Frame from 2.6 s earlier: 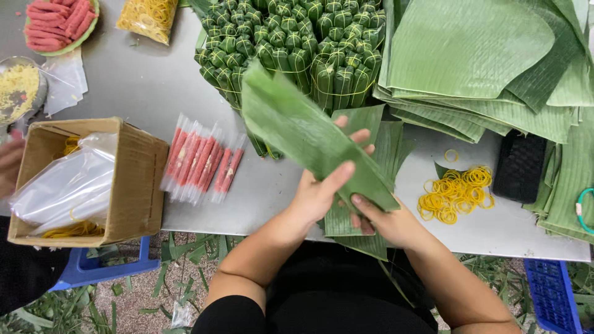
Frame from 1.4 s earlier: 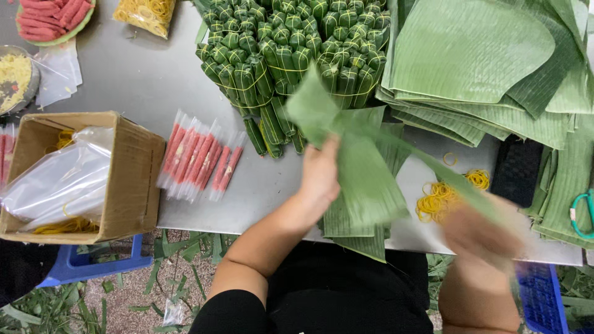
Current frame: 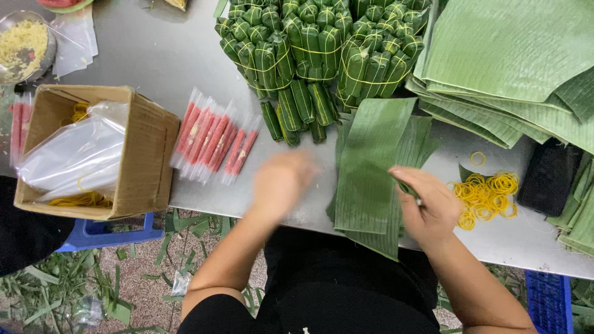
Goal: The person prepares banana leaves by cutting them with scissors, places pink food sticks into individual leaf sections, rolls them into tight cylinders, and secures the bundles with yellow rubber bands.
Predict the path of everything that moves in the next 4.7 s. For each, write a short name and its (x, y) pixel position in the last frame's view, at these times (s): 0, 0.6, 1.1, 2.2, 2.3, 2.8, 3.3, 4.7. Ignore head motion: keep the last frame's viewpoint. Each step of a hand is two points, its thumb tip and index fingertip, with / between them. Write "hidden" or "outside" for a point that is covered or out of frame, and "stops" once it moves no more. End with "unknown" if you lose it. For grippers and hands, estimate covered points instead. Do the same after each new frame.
banana leaf wrapper: (371, 162) (371, 162) (371, 162) (371, 162) (371, 162) (377, 162) (379, 153) (372, 163)
small dark banana leaf piece: (405, 187) (367, 168) (372, 165) (370, 168) (370, 160) (368, 178) hidden hidden
pink food stick in plastic sleeve: (235, 151) (243, 140) (360, 177) hidden hidden hidden hidden hidden
left hand: (314, 174)/(308, 168) (246, 134)/(238, 135) (337, 168)/(350, 168) (361, 190)/(364, 179) (362, 178)/(362, 168) (354, 228)/(351, 223) (365, 183)/(363, 177) (361, 171)/(360, 155)
right hand: (400, 183)/(396, 172) (351, 203)/(347, 185) (390, 183)/(379, 195) (373, 194)/(376, 180) (374, 181)/(377, 170) (373, 200)/(371, 183) (368, 207)/(370, 187) (374, 168)/(373, 157)

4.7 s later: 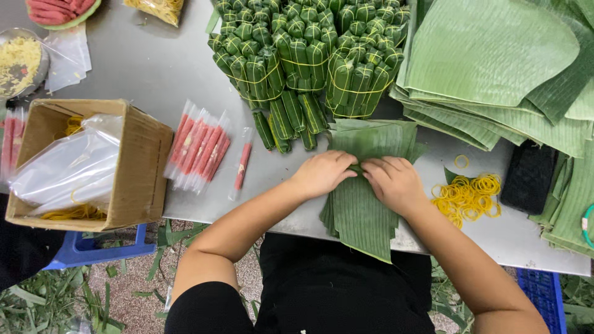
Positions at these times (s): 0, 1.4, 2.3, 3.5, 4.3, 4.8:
banana leaf wrapper: (359, 167) (390, 184) (389, 204) (392, 193) (384, 199) (374, 165)
yellow rubber band: (461, 161) (461, 161) (461, 161) (460, 167) (398, 169) (370, 165)
left hand: (352, 177)/(352, 162) (374, 210)/(388, 150) (382, 197)/(402, 214) (382, 227)/(389, 163) (368, 227)/(380, 168) (377, 193)/(374, 144)
right hand: (364, 174)/(363, 163) (381, 215)/(390, 172) (376, 206)/(381, 187) (461, 163)/(461, 159) (425, 158)/(421, 181) (373, 199)/(383, 195)

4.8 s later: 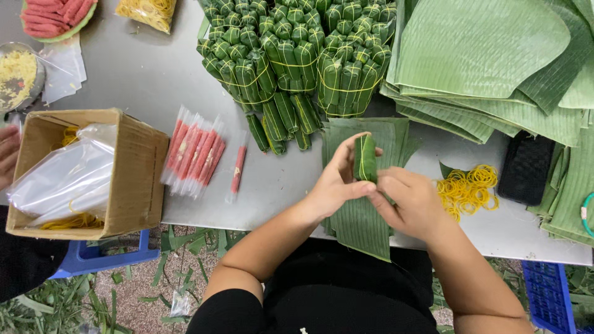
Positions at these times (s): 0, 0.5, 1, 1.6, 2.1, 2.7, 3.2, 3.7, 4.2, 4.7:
banana leaf wrapper: (366, 160) (360, 176) (374, 178) (291, 122) (278, 112) (278, 112) (278, 112) (278, 112) (278, 112) hidden
yellow rubber band: (362, 160) (388, 167) (382, 181) hidden hidden hidden hidden hidden hidden hidden
large pale rounded banana leaf: (476, 46) (476, 46) (476, 46) (476, 46) (495, 42) (368, 131) (364, 138) (355, 183) (348, 192) (348, 192)
pale banana leaf with brown spot: hidden hidden hidden hidden hidden (436, 29) (436, 29) (428, 27) (336, 102) (300, 107)
left hand: (371, 187)/(366, 138) (382, 200)/(345, 151) (380, 218)/(382, 143) (306, 147)/(284, 99) (324, 148)/(331, 117) (336, 135)/(345, 125) (346, 156)/(344, 136) (352, 187)/(328, 140) (336, 122)/(345, 115) (310, 117)/(322, 109)
right hand: (367, 194)/(376, 189) (391, 173)/(380, 145) (384, 188)/(373, 158) (415, 91)/(425, 72) (504, 109)/(512, 96) (408, 159)/(391, 163) (353, 199)/(350, 183) (417, 61)/(427, 45) (373, 171)/(372, 158) (429, 181)/(426, 192)

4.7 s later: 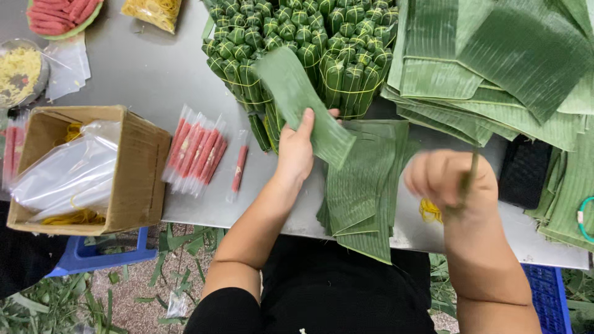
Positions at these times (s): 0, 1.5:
pale banana leaf with brown spot: (304, 107) (238, 96)
large dark green banana leaf: (526, 56) (512, 89)
left hand: (314, 117)/(326, 110) (247, 97)/(271, 89)
right hand: (432, 182)/(429, 193) (583, 101)/(574, 80)

